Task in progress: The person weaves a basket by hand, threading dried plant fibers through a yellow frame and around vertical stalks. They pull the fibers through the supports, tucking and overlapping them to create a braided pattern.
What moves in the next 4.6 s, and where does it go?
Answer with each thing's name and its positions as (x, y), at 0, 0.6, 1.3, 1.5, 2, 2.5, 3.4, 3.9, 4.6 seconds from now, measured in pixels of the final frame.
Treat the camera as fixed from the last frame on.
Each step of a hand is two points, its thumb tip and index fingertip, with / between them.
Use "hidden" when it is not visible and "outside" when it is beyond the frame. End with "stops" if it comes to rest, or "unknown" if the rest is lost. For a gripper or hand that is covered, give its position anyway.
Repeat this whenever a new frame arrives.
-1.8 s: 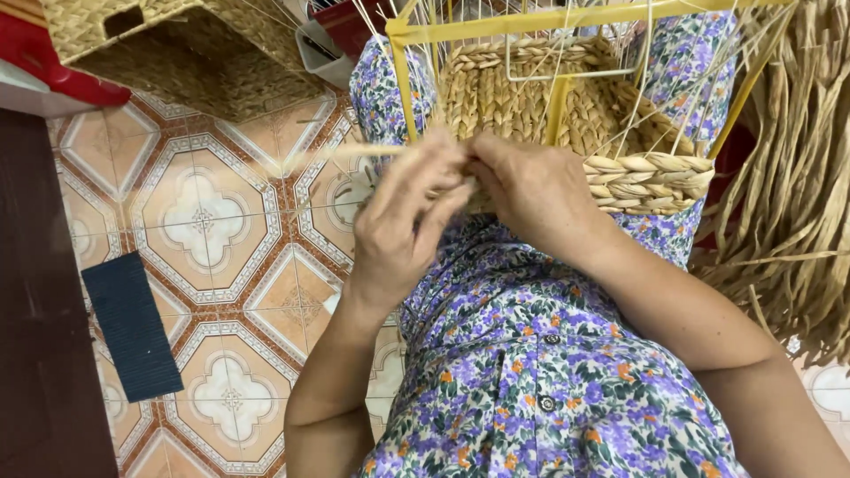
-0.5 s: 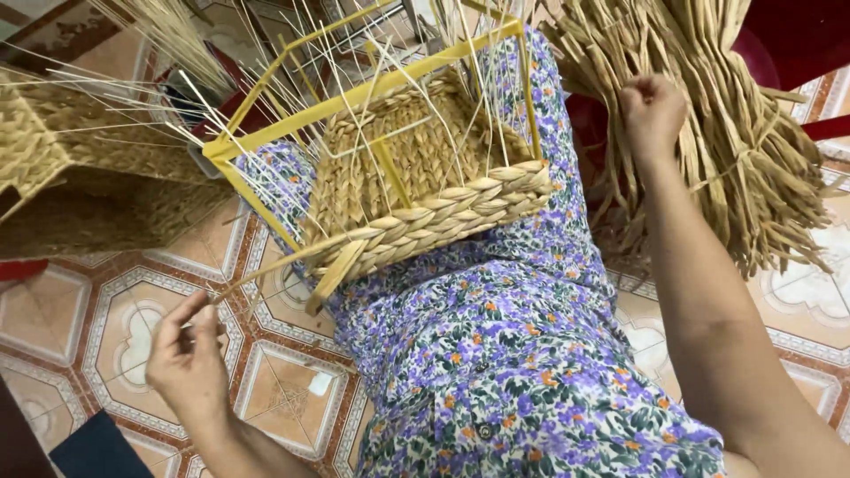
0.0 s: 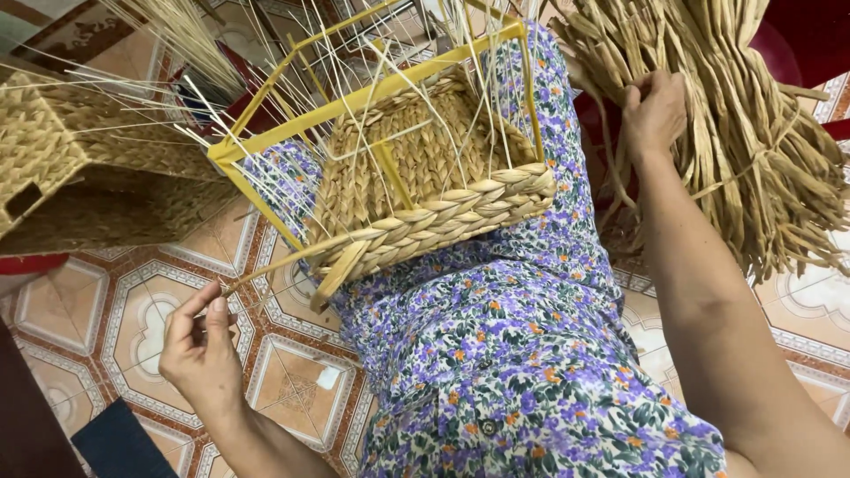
dried plant fiber strip: hidden hidden (682, 29) (723, 21) (267, 296) hidden hidden hidden hidden
long dried weaving fiber: (336, 276) (336, 276) (336, 276) (336, 276) (336, 276) (336, 276) (263, 299) (262, 300) (215, 369)
left hand: (219, 301)/(211, 288) (217, 307)/(208, 295) (184, 319)/(173, 311) (195, 321)/(193, 310) (84, 343)/(104, 327) outside (330, 256)/(316, 230) (339, 249)/(325, 238) (300, 285)/(286, 261)
right hand: (633, 92)/(641, 88) (623, 97)/(623, 96) (686, 44)/(680, 44) (729, 22)/(700, 47) (450, 278)/(423, 254) (458, 238)/(444, 234) (378, 257)/(379, 247) (339, 262)/(340, 255) (322, 275)/(301, 248)

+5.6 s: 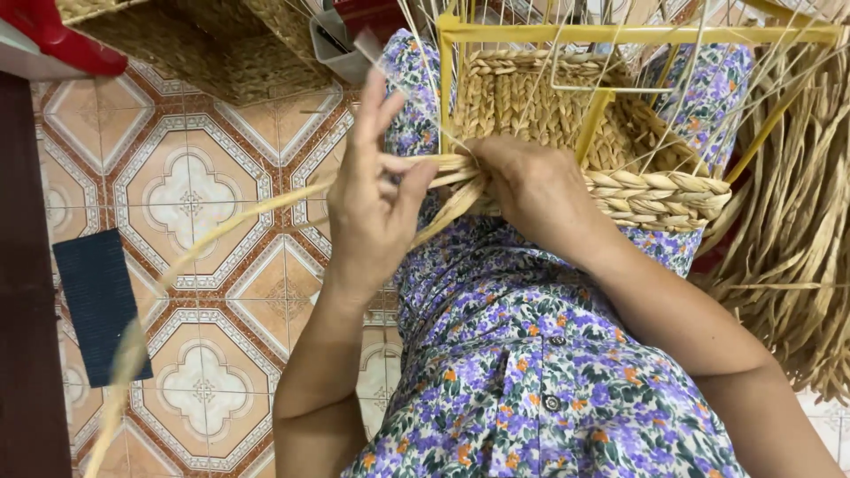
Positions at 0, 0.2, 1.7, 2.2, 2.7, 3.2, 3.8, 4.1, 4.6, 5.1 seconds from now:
partly woven basket with yellow frame: (582, 126) (584, 127) (588, 123) (575, 119) (571, 114) (569, 118) (566, 116) (582, 123) (579, 123) (637, 111)
long dried weaving fiber: (219, 228) (433, 175) (405, 44) outside (422, 55) (420, 77) (316, 158) (376, 155) (408, 144) (433, 162)
left hand: (436, 166)/(379, 75) (426, 185)/(408, 177) (439, 138)/(458, 112) (401, 136)/(406, 104) (343, 128)/(364, 130) (334, 131)/(355, 128) (298, 163)/(337, 193) (416, 202)/(409, 189) (428, 155)/(424, 153) (398, 112)/(404, 88)
right hand: (483, 162)/(472, 147) (485, 157)/(488, 150) (466, 163)/(469, 149) (502, 172)/(485, 149) (639, 157)/(627, 149) (626, 161)/(614, 161) (587, 172)/(577, 159) (463, 168)/(456, 137) (445, 157)/(444, 123) (544, 111)/(556, 120)

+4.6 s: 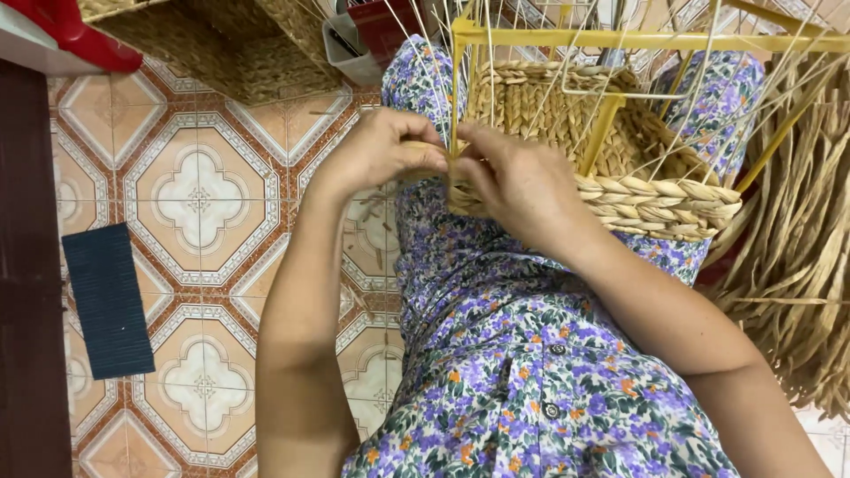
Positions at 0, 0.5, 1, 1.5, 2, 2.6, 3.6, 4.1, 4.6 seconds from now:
partly woven basket with yellow frame: (595, 133) (662, 119) (543, 90) (554, 115) (544, 115) (562, 112) (552, 113) (572, 109) (543, 120)
long dried weaving fiber: (425, 149) (452, 166) (579, 261) (598, 285) (599, 289) (619, 301) (521, 281) (677, 140) (572, 52)
left hand: (445, 160)/(440, 158) (416, 117)/(423, 94) (370, 122)/(342, 103) (399, 160)/(382, 141) (623, 245)/(637, 239) (743, 123)/(755, 118) (643, 208)/(647, 189) (706, 150)/(721, 111) (669, 141)/(667, 141)
right hand: (462, 162)/(462, 129) (563, 119)/(575, 127) (727, 129)/(726, 113) (736, 143)/(751, 119) (715, 151)/(720, 147) (723, 148)/(713, 146) (756, 144)/(747, 136) (670, 167)/(678, 155) (699, 155)/(706, 146)

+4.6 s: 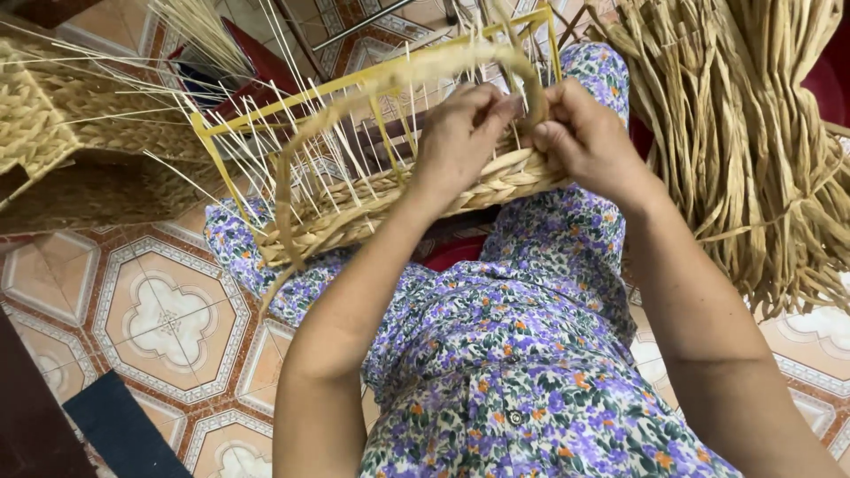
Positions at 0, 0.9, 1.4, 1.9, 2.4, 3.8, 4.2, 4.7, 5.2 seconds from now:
long dried weaving fiber: (385, 80) (499, 161) (331, 81) (399, 89) (307, 256) (271, 186) (444, 177) (428, 179) (229, 114)
left hand: (509, 123)/(511, 120) (465, 195)/(479, 161) (491, 167)/(483, 156) (500, 166)/(510, 153) (481, 217)/(457, 168) (426, 157)/(435, 102) (432, 191)/(416, 174) (411, 202)/(414, 184) (455, 145)/(471, 127)
right hand: (538, 126)/(541, 115) (547, 107)/(540, 99) (503, 146)/(511, 141) (509, 131)/(502, 144) (506, 134)/(507, 128) (476, 151)/(472, 151) (483, 144)/(484, 146) (460, 170)/(452, 148) (472, 147)/(472, 145)

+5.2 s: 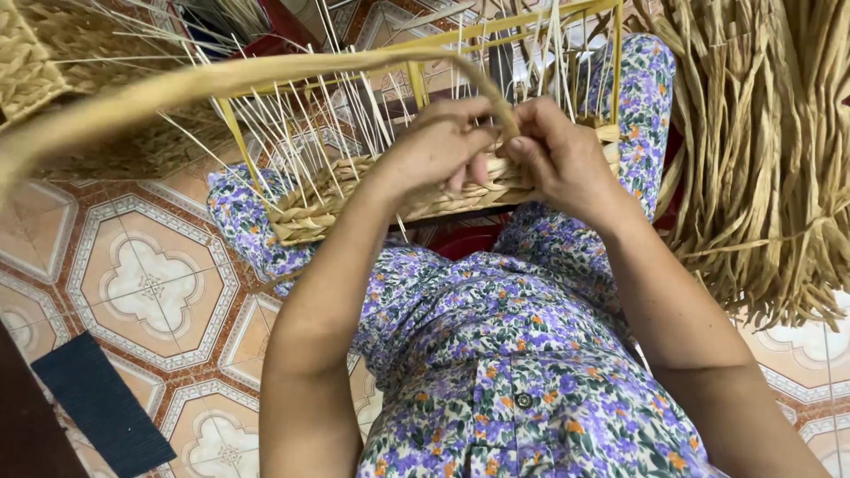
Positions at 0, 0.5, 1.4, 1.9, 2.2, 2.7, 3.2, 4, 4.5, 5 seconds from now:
long dried weaving fiber: (266, 73) (383, 139) (280, 203) (389, 125) (389, 116) (429, 172) (439, 189) (382, 70) (294, 128) (297, 184)
left hand: (494, 134)/(512, 118) (464, 162)/(444, 105) (438, 168)/(432, 153) (470, 145)/(473, 158) (445, 123)/(463, 119) (438, 160)/(401, 113) (419, 177)/(412, 171) (437, 158)/(432, 163) (448, 165)/(445, 136) (443, 206)/(424, 176)
right hand: (511, 139)/(512, 136) (498, 145)/(489, 136) (476, 169)/(469, 144) (494, 144)/(498, 134) (492, 133)/(491, 131) (475, 164)/(469, 150) (484, 134)/(492, 135) (455, 156)/(460, 147) (455, 157)/(457, 149) (461, 146)/(461, 144)

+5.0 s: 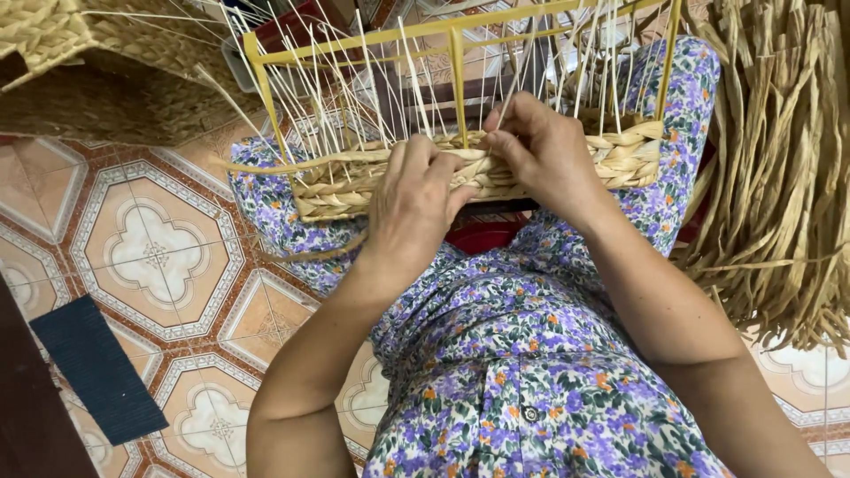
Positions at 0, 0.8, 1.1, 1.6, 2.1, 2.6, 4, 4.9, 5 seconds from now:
partly woven basket with yellow frame: (465, 113) (465, 110) (465, 110) (464, 106) (471, 115) (471, 117) (495, 135) (509, 103) (507, 99)
long dried weaving fiber: (325, 161) (340, 110) (327, 184) (367, 77) (352, 50) (480, 54) (359, 223) (448, 160) (414, 124)
left hand: (471, 195)/(455, 163) (477, 175)/(461, 163) (460, 165)/(461, 149) (474, 184)/(452, 152) (453, 130)/(446, 89) (452, 125)/(451, 110) (297, 223)/(310, 214) (441, 183)/(445, 161) (446, 176)/(433, 150)
right hand: (495, 136)/(495, 134) (494, 133)/(497, 131) (507, 123)/(503, 117) (468, 145)/(474, 139) (481, 121)/(490, 99) (489, 133)/(479, 126) (686, 95)/(676, 82) (488, 165)/(479, 136) (479, 157)/(479, 139)

